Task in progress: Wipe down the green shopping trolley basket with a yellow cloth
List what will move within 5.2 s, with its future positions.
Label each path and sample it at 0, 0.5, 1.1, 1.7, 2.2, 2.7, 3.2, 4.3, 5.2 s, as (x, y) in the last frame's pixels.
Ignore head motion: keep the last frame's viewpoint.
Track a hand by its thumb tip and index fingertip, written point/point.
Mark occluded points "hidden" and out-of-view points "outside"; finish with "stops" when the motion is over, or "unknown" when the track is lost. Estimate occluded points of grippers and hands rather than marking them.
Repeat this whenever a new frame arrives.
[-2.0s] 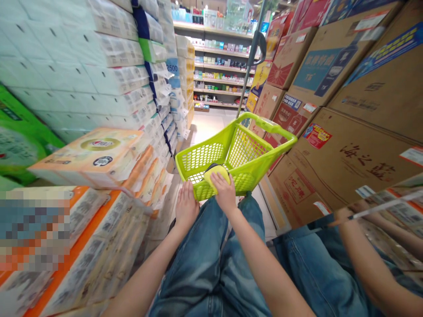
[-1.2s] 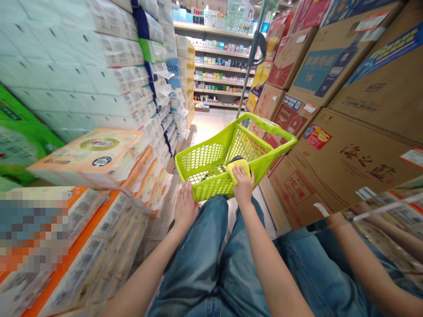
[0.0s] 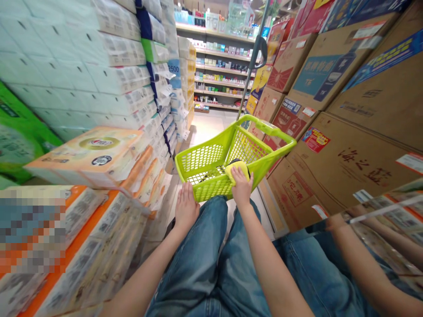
yellow cloth with dark backing: (237, 170) (225, 175) (214, 177) (218, 176) (203, 181) (211, 181) (220, 177) (232, 172) (237, 171)
right hand: (235, 185)/(228, 169) (225, 187)/(216, 173) (217, 191)/(207, 178) (222, 190)/(212, 177) (203, 196)/(194, 183) (208, 193)/(202, 179) (217, 190)/(211, 175) (233, 187)/(224, 172) (232, 179)/(226, 168)

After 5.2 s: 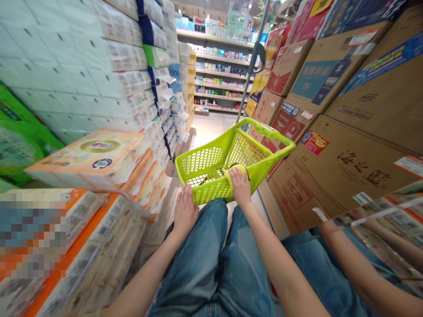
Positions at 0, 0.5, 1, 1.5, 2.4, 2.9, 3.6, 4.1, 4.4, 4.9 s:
yellow cloth with dark backing: (237, 173) (204, 186) (226, 177) (231, 174) (226, 178) (242, 171) (239, 172) (213, 180) (229, 176) (239, 172)
right hand: (232, 182)/(226, 170) (197, 197)/(193, 184) (223, 189)/(220, 173) (233, 187)/(224, 174) (221, 187)/(217, 173) (239, 183)/(232, 168) (237, 184)/(230, 169) (217, 194)/(208, 180) (224, 186)/(221, 172) (238, 185)/(231, 169)

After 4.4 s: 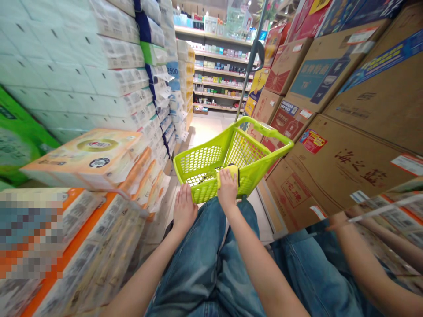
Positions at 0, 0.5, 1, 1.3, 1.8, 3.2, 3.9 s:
yellow cloth with dark backing: (228, 175) (238, 170) (215, 178) (228, 175) (237, 171) (240, 169) (241, 169)
right hand: (223, 185)/(220, 171) (237, 184)/(229, 168) (221, 192)/(210, 178) (224, 189)/(220, 172) (235, 185)/(228, 169) (238, 183)/(231, 167) (240, 183)/(233, 167)

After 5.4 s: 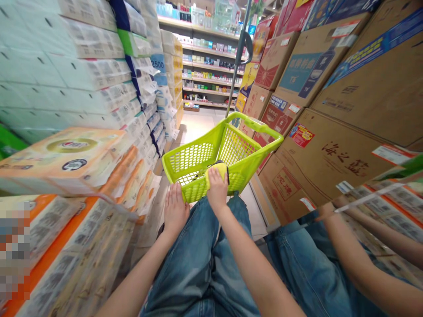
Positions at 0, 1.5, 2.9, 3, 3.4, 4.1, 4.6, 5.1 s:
yellow cloth with dark backing: (217, 173) (193, 183) (219, 171) (228, 168) (194, 181) (213, 173) (200, 179) (225, 168)
left hand: (186, 201)/(180, 183) (184, 201)/(180, 183) (184, 201)/(180, 183) (185, 201)/(180, 183) (184, 201)/(180, 183) (184, 201)/(180, 184) (183, 201)/(181, 184) (199, 191)/(194, 169)
right hand: (212, 185)/(208, 170) (190, 195)/(183, 182) (219, 183)/(210, 169) (224, 179)/(218, 165) (198, 193)/(189, 180) (215, 186)/(205, 172) (201, 192)/(191, 179) (219, 178)/(214, 165)

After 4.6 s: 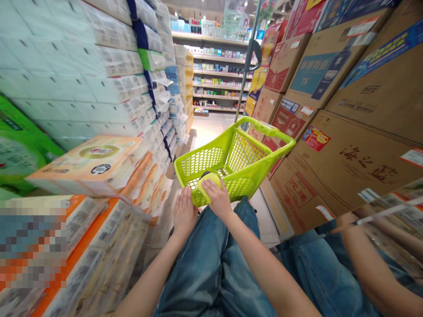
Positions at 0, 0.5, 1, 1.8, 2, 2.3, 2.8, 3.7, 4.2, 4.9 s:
yellow cloth with dark backing: (210, 183) (234, 173) (222, 171) (271, 152) (248, 161) (260, 154) (236, 168) (266, 149) (253, 158) (243, 162)
left hand: (194, 205)/(191, 188) (209, 195)/(204, 174) (216, 186)/(213, 165) (229, 187)/(228, 172) (230, 187)/(228, 171) (229, 187)/(228, 171) (227, 188)/(226, 172) (224, 189)/(226, 171) stops
right hand: (211, 196)/(201, 183) (228, 183)/(223, 170) (212, 179)/(208, 168) (270, 170)/(263, 153) (246, 177)/(239, 162) (263, 169)/(253, 156) (240, 176)/(231, 166) (267, 163)/(261, 150) (256, 170)/(247, 159) (248, 173)/(238, 163)

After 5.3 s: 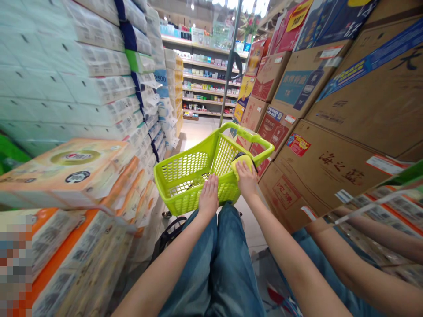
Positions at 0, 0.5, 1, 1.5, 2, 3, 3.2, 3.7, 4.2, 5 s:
yellow cloth with dark backing: (243, 164) (258, 155) (229, 171) (236, 168) (261, 154) (260, 156) (257, 156) (243, 163) (226, 174) (241, 166)
right hand: (241, 175)/(235, 163) (259, 168)/(253, 156) (237, 182)/(225, 171) (236, 180)/(229, 168) (261, 167)/(256, 155) (258, 170)/(255, 156) (255, 172)/(251, 158) (248, 176)/(238, 164) (229, 186)/(220, 173) (245, 176)/(234, 167)

